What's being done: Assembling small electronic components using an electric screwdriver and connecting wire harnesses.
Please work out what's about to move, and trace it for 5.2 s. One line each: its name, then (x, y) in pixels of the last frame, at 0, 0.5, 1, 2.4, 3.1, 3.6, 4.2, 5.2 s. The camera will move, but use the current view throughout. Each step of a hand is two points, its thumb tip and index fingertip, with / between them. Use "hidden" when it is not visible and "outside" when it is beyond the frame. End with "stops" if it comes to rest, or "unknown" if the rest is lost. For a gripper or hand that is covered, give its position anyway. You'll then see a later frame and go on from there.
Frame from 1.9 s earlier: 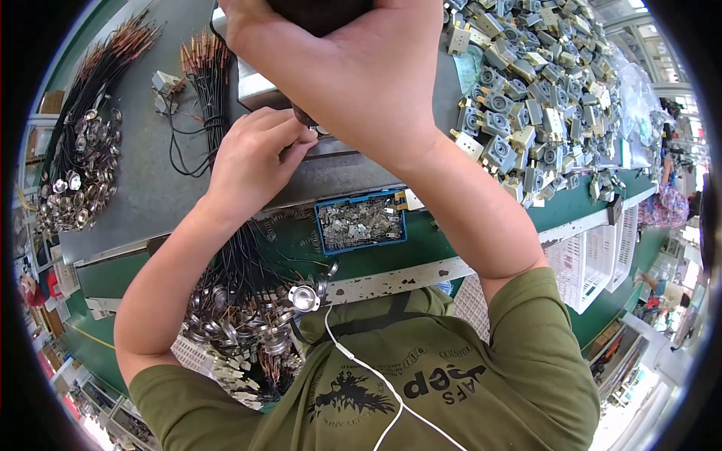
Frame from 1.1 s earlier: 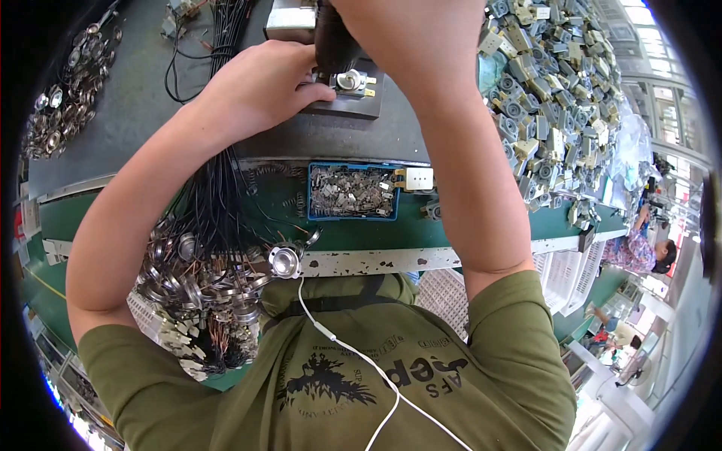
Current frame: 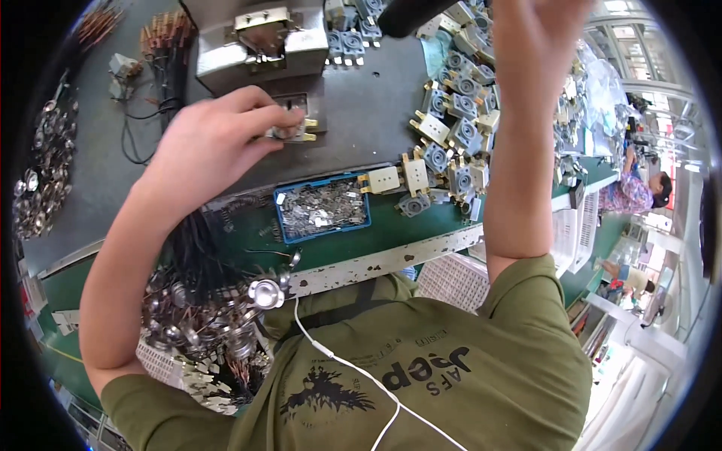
black electric screwdriver: (415, 11) (364, 6) stops
grey thermostat with attached disc and wire: (290, 130) (121, 68) stops
grey thermostat body with brass terminals: hidden (467, 53) (367, 55) (292, 104) stops
black wire with round metal disc: (294, 259) (294, 259) (294, 259) (294, 259) (339, 249) (299, 142) (310, 163) (357, 125)
left hand: (274, 143)/(295, 115) (95, 77)/(81, 51) (202, 130)/(196, 115) (158, 98)/(167, 76) (149, 228)/(167, 221) (178, 136)/(194, 108) (289, 106)/(287, 94) (240, 154)/(247, 136)

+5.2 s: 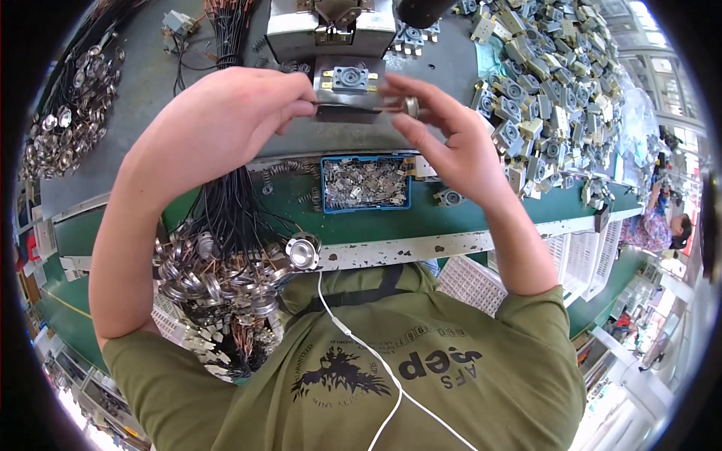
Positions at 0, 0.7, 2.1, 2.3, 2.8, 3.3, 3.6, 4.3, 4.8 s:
black electric screwdriver: (426, 10) (426, 10) (426, 10) (426, 10) (426, 10) (426, 10) (426, 10) outside outside
black wire with round metal disc: (410, 107) (385, 79) (359, 110) (351, 134) (349, 158) (348, 156) (349, 78) stops
left hand: (294, 117)/(302, 102) (315, 107)/(308, 100) (327, 137)/(312, 110) (323, 148)/(318, 124) (323, 165)/(348, 144) (324, 165)/(354, 137) (340, 91)/(351, 66) (335, 93)/(353, 69) (339, 95)/(354, 74)
right hand: (393, 124)/(386, 86) (397, 88)/(401, 49) (358, 135)/(339, 108) (368, 130)/(346, 99) (361, 77)/(361, 64) (372, 83)/(369, 61) (473, 27)/outside outside unknown

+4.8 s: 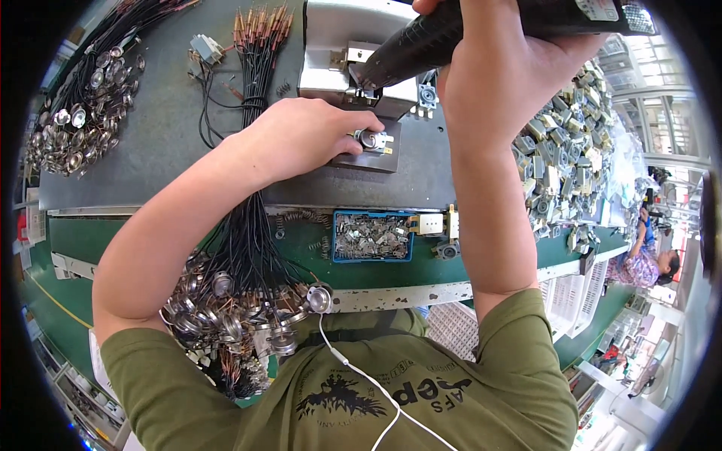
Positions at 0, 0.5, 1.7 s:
black electric screwdriver: (440, 39) (393, 42) (451, 91)
right hand: outside outside (429, 17)/(476, 7)

